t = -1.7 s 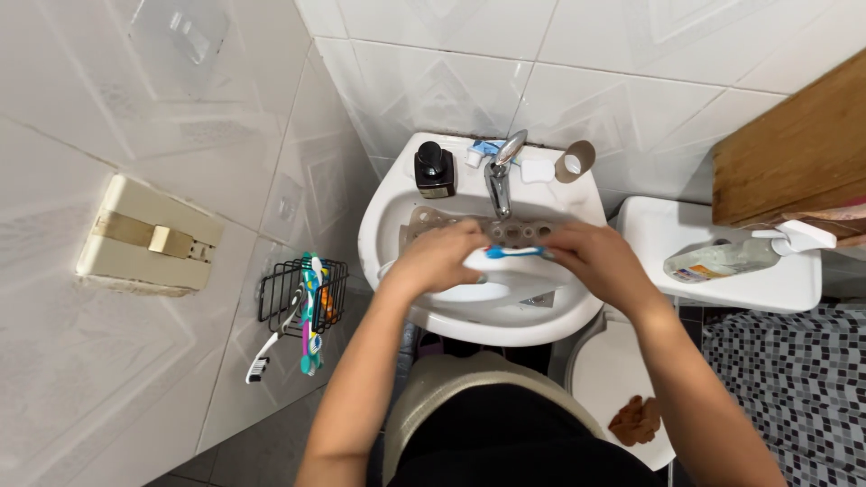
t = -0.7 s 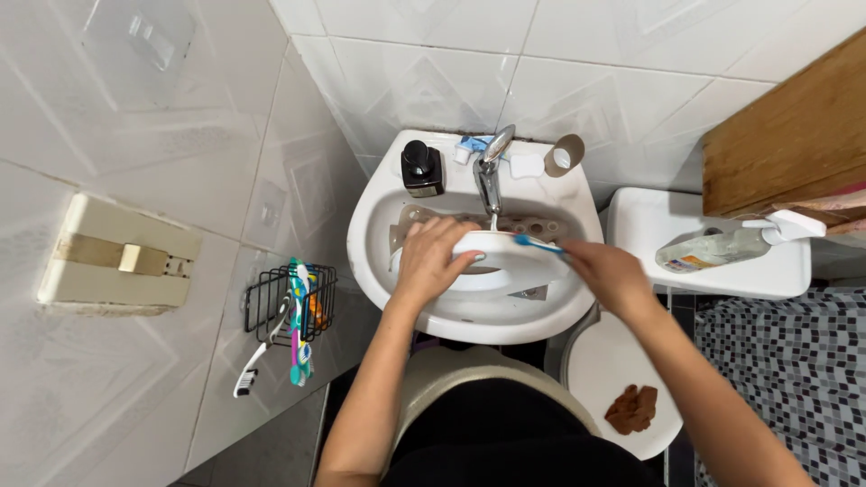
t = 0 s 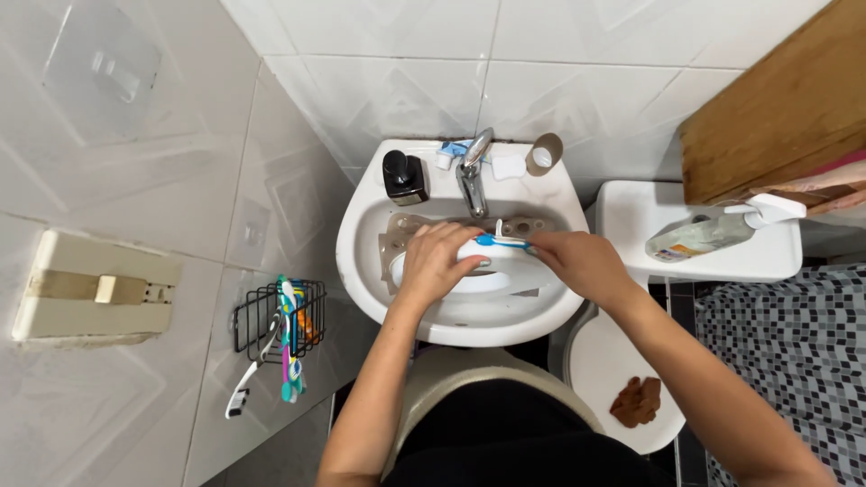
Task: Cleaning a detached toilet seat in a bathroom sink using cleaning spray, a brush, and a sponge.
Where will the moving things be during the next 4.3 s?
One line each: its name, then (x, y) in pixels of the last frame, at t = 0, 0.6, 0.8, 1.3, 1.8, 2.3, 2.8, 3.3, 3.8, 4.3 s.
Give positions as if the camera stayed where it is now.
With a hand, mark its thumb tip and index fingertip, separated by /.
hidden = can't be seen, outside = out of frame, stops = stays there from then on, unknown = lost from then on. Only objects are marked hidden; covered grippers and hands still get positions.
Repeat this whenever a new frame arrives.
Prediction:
white plastic toilet seat: (484, 266) (489, 267) (488, 272) (496, 271) (495, 271) (493, 271) (489, 265) (446, 276) (426, 264) (426, 264)
blue and white toothbrush: (511, 243) (542, 253) (514, 252) (537, 254) (557, 255) (525, 250) (561, 246) (455, 214) (429, 203) (430, 197)
left hand: (485, 262)/(480, 236) (472, 267)/(476, 241) (481, 271)/(486, 245) (489, 272)/(496, 248) (488, 272)/(494, 247) (490, 269)/(494, 245) (477, 265)/(483, 239) (417, 250)/(420, 247) (381, 122)/(376, 122) (405, 123)/(401, 137)
right hand: (542, 252)/(534, 242) (568, 256)/(563, 251) (543, 254)/(540, 249) (559, 257)/(559, 254) (571, 256)/(575, 259) (553, 252)/(553, 251) (571, 251)/(569, 250) (482, 224)/(474, 212) (444, 209)/(441, 199) (447, 206)/(442, 197)

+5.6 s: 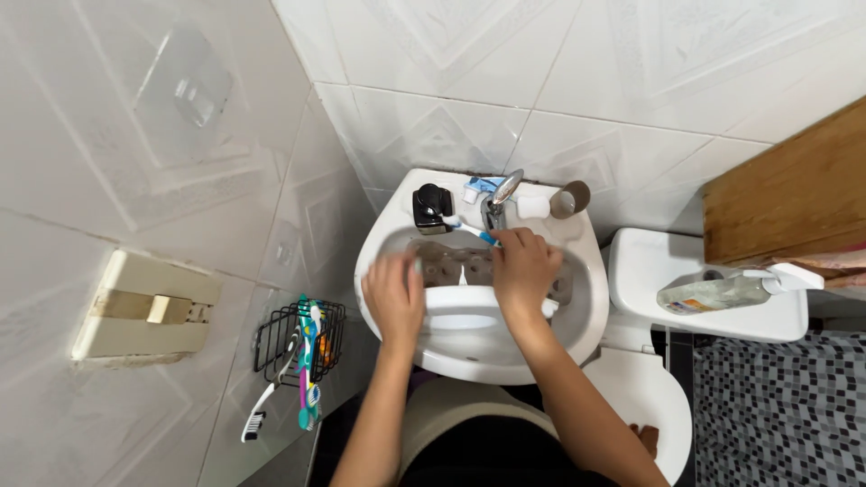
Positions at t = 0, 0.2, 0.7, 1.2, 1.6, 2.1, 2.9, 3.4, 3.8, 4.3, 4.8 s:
white plastic toilet seat: (464, 304) (464, 301) (483, 303) (493, 305) (500, 294) (502, 291) (513, 295) (511, 295) (507, 295) (504, 290) (513, 299)
blue and white toothbrush: (476, 231) (471, 276) (521, 291) (508, 291) (547, 274) (559, 284) (550, 287) (570, 292) (554, 287) (531, 303) (535, 295)
left hand: (411, 261)/(410, 255) (403, 281)/(412, 285) (434, 283)/(435, 288) (443, 281)/(444, 293) (464, 294)/(458, 275) (468, 298)/(461, 276) (472, 308)/(467, 283) (468, 306)/(466, 280) (471, 301)/(465, 275) (463, 304)/(462, 268) (476, 320)/(479, 278)
right hand: (497, 250)/(495, 237) (505, 283)/(500, 268) (547, 293)/(541, 286) (538, 291)/(537, 287) (568, 287)/(568, 290) (568, 307)/(564, 313) (568, 312)/(560, 324) (571, 308)/(565, 319) (556, 312)/(546, 315) (538, 315)/(533, 312) (545, 325)/(546, 328)

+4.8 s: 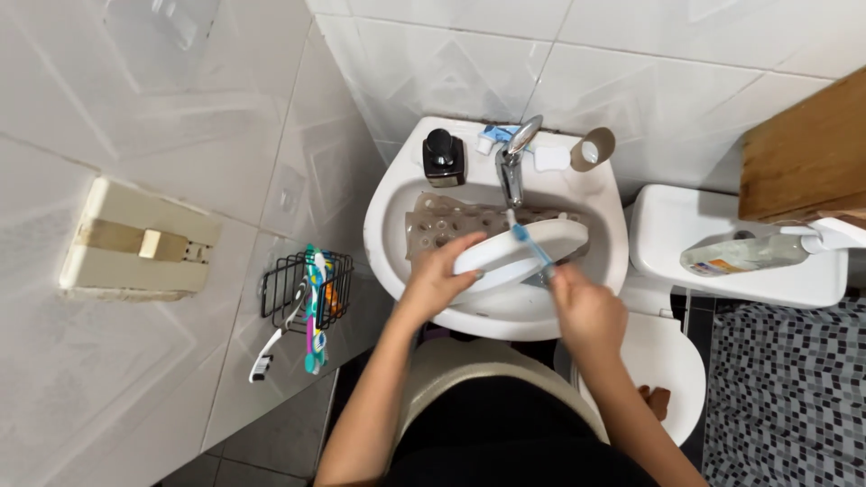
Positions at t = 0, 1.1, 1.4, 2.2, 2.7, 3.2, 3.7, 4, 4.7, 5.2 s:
white plastic toilet seat: (514, 254) (529, 260) (536, 254) (527, 256) (527, 262) (526, 260) (528, 257) (530, 257) (530, 257) (541, 256)
blue and white toothbrush: (539, 252) (532, 256) (562, 235) (601, 207) (597, 233) (580, 249) (563, 238) (577, 238) (608, 252) (572, 260)
left hand: (475, 274)/(480, 231) (510, 278)/(513, 222) (512, 274)/(512, 219) (501, 267)/(508, 215) (498, 263)/(501, 231) (497, 263)/(495, 239) (501, 260)/(498, 237) (503, 260)/(502, 238) (503, 258)/(500, 241) (528, 268)/(515, 252)
right hand: (547, 282)/(548, 287) (566, 251)/(576, 246) (590, 242)/(599, 239) (608, 228)/(604, 213) (582, 252)/(578, 247) (596, 250)/(604, 264) (578, 243)/(605, 255) (580, 241)/(607, 253) (629, 257)/(642, 278) (586, 298)/(582, 263)

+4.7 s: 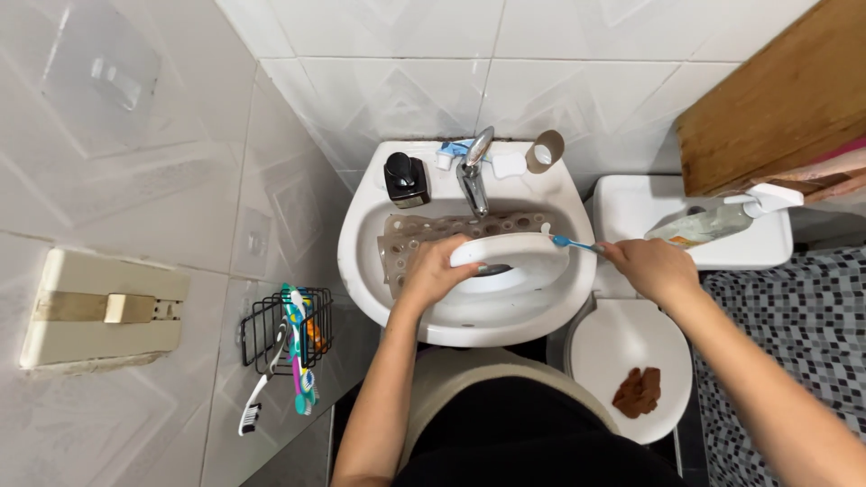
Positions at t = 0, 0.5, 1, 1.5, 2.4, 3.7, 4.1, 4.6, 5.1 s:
white plastic toilet seat: (506, 261) (515, 259) (518, 255) (520, 252) (518, 247) (515, 247) (493, 257) (487, 261) (476, 270)
blue and white toothbrush: (580, 245) (546, 258) (534, 266) (559, 249) (528, 246) (567, 234) (528, 222) (542, 213) (554, 261)
left hand: (480, 267)/(475, 250) (505, 272)/(490, 259) (506, 270)/(492, 258) (508, 265)/(496, 247) (505, 255)/(489, 239) (494, 254)/(483, 235) (468, 268)/(456, 237) (458, 268)/(447, 244) (486, 273)/(486, 245)
right hand: (600, 246)/(616, 264) (565, 292)/(556, 260) (554, 297)/(549, 268) (564, 281)/(563, 254) (539, 274)/(538, 251) (573, 259)/(574, 240) (527, 248)/(538, 214) (555, 245)/(550, 221) (574, 264)/(570, 261)

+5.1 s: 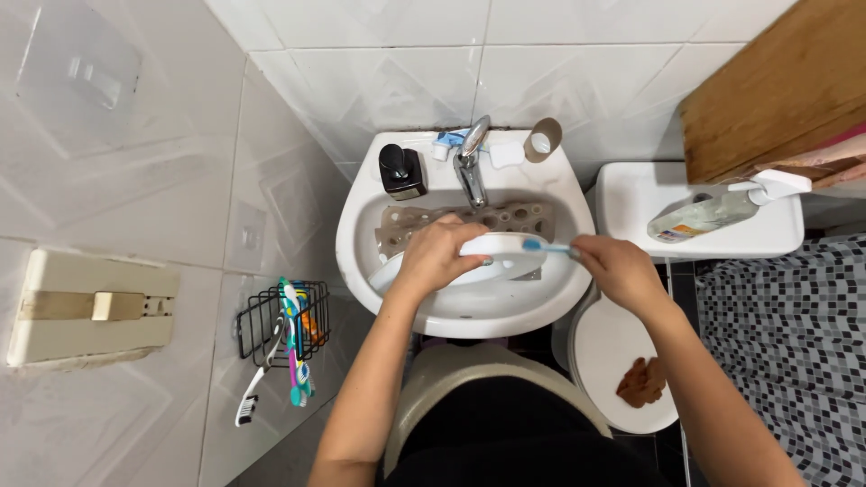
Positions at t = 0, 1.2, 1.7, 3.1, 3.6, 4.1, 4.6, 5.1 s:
blue and white toothbrush: (556, 249) (530, 239) (540, 238) (519, 241) (536, 238) (546, 236) (525, 238) (546, 237)
left hand: (487, 261)/(487, 233) (490, 259)/(490, 224) (484, 257)/(484, 225) (505, 260)/(505, 227) (499, 258)/(500, 225) stops
right hand: (576, 252)/(573, 249) (550, 244)/(551, 245) (553, 241)/(562, 249) (533, 241)/(544, 249) (550, 240)/(556, 246) (553, 239)/(562, 249) (544, 240)/(552, 246) (553, 243)/(562, 251)

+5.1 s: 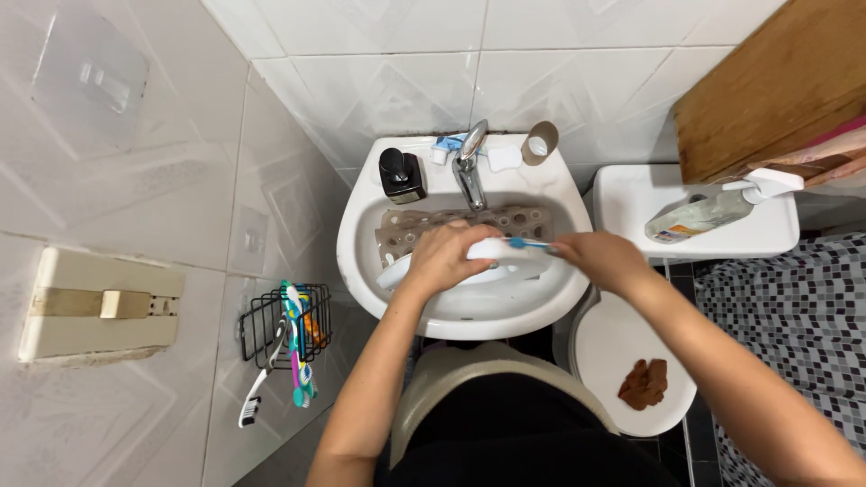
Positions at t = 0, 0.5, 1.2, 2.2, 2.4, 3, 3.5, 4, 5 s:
blue and white toothbrush: (541, 243) (576, 245) (526, 212) (533, 254) (563, 258) (526, 259) (536, 253) (522, 250) (559, 274)
left hand: (492, 265)/(497, 235) (477, 262)/(475, 226) (427, 274)/(413, 233) (491, 269)/(469, 258) (492, 266)/(469, 257) (492, 267)/(468, 257) (490, 260)/(469, 250) (490, 260)/(466, 250) (494, 266)/(472, 249)
right hand: (548, 249)/(558, 257) (588, 252)/(593, 261) (521, 245)/(522, 233) (548, 255)/(553, 257) (574, 266)/(580, 273) (544, 264)/(549, 270) (554, 258)/(560, 269) (542, 254)/(543, 256) (562, 286)/(564, 308)

